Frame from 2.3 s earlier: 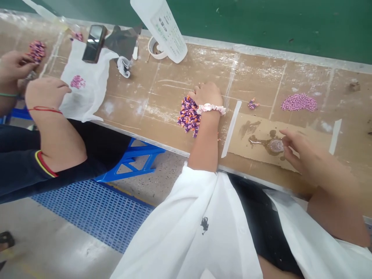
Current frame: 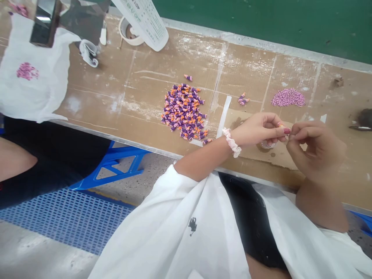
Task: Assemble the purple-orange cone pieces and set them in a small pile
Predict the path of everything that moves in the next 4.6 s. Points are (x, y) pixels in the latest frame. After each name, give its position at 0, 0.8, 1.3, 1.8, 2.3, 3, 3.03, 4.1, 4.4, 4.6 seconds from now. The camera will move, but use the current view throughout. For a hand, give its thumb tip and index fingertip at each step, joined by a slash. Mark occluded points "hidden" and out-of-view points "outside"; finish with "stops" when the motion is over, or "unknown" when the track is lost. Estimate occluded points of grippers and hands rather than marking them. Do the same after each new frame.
purple-orange cone piece: (282, 128) (274, 110) hidden hidden hidden (285, 124) (286, 124) hidden hidden hidden
left hand: (303, 129)/(280, 132) (281, 112)/(276, 115) (251, 96)/(251, 89) (254, 97)/(255, 94) (263, 102)/(265, 102) (291, 125)/(286, 129) (291, 125)/(286, 129) (293, 126)/(294, 132) (295, 126)/(295, 130) (252, 107)/(250, 103)
right hand: (287, 140)/(294, 142) (314, 121)/(317, 119) (297, 113)/(294, 106) (298, 115)/(296, 112) (296, 114)/(296, 113) (287, 128)/(287, 127) (286, 128)/(287, 128) (292, 133)/(305, 132) (293, 130)/(305, 135) (300, 127)/(308, 129)

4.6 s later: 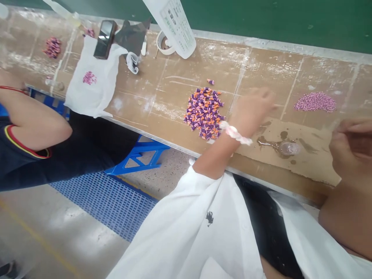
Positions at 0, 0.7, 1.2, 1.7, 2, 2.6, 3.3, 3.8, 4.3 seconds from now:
purple-orange cone piece: hidden hidden (276, 97) (312, 132) (315, 140) (314, 140) (314, 141) (316, 141) (318, 143)
thin glue applicator stick: hidden (298, 144) (308, 141) (321, 137) (323, 141) (320, 143) (319, 143) (320, 143) hidden
left hand: (273, 110)/(271, 107) (228, 96)/(230, 96) (286, 98)/(285, 99) (325, 132)/(304, 140) (328, 140)/(307, 146) (325, 143)/(305, 147) (319, 141)/(304, 147) (322, 144)/(305, 147) (320, 143)/(307, 150)
right hand: (328, 133)/(339, 136) (301, 148)/(300, 145) (294, 154)/(293, 152) (322, 145)/(348, 141) (323, 146)/(344, 145) (311, 148)/(328, 151) (309, 150)/(330, 145) (312, 151)/(326, 145) (314, 153)/(328, 145)

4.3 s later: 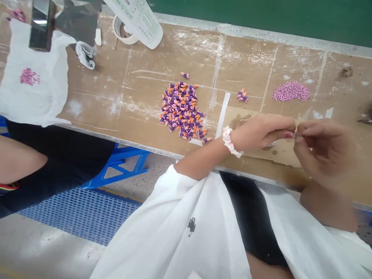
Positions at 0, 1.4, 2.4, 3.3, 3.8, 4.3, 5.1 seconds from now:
purple-orange cone piece: (294, 134) (298, 131) hidden (248, 95) stops
left hand: (296, 134)/(285, 141) (286, 129)/(294, 133) (284, 129)/(291, 134) (200, 85)/(198, 82) (191, 83)/(195, 79) (238, 74)/(244, 85) (270, 101)/(272, 101)
right hand: (291, 144)/(302, 136) (296, 135)/(300, 137) (295, 134)/(296, 138) (292, 125)/(293, 125) (300, 118)/(299, 119) (286, 111)/(285, 99) (288, 108)/(287, 108)

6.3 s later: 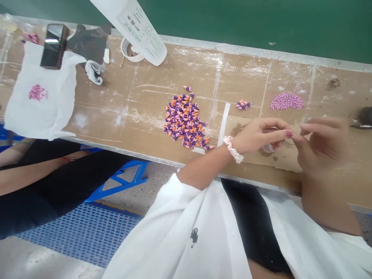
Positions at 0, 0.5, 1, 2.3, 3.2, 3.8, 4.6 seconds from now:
purple-orange cone piece: (290, 133) (295, 134) (292, 126) (272, 111) (283, 130) stops
left hand: (298, 133)/(291, 137) (295, 135)/(297, 138) (291, 137)/(298, 142) (284, 114)/(277, 117) (295, 131)/(286, 135) (298, 133)/(286, 137) (300, 137)/(285, 138)
right hand: (292, 136)/(300, 129) (296, 139)/(313, 136) (292, 140)/(300, 134) (286, 147)/(294, 142) (288, 142)/(299, 147) (288, 144)/(298, 148) (288, 145)/(294, 150)

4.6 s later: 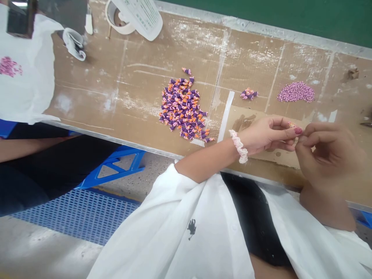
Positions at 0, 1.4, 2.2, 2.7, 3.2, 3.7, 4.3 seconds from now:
purple-orange cone piece: hidden hidden (294, 122) (296, 129) (292, 110) (289, 109) (290, 117)
left hand: (316, 133)/(295, 133) (192, 98)/(195, 94) (308, 116)/(289, 124) (309, 124)/(293, 125) (298, 108)/(288, 110) (301, 111)/(285, 108) (300, 115)/(285, 116)
right hand: (296, 141)/(304, 147) (311, 127)/(315, 133) (291, 131)/(308, 115) (293, 133)/(298, 128) (300, 111)/(304, 97) (312, 107)/(310, 99) (299, 108)/(299, 108)

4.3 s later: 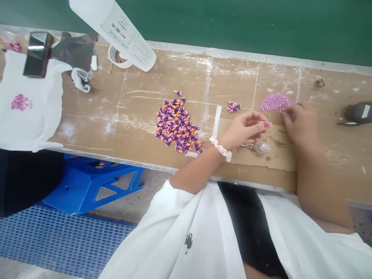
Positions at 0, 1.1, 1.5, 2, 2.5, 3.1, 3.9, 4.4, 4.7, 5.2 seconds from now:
purple-orange cone piece: (269, 125) (268, 126) (268, 127) (269, 124) hidden hidden hidden (269, 121) (277, 128) (275, 133)
left hand: (275, 123)/(265, 124) (273, 125)/(267, 124) (271, 125)/(268, 124) (274, 124)/(271, 124) (273, 133)/(275, 133) (272, 124)/(271, 126) (247, 124)/(248, 126) (270, 120)/(266, 124) (285, 128)/(276, 131) (282, 135)/(275, 134)
right hand: (281, 114)/(281, 114) (290, 111)/(291, 110) (288, 109)/(290, 107) (284, 122)/(292, 111) (274, 137)/(281, 118) (284, 129)/(287, 121) (277, 122)/(271, 121) (274, 127)/(272, 122) (275, 132)/(280, 126) (276, 133)/(277, 131)

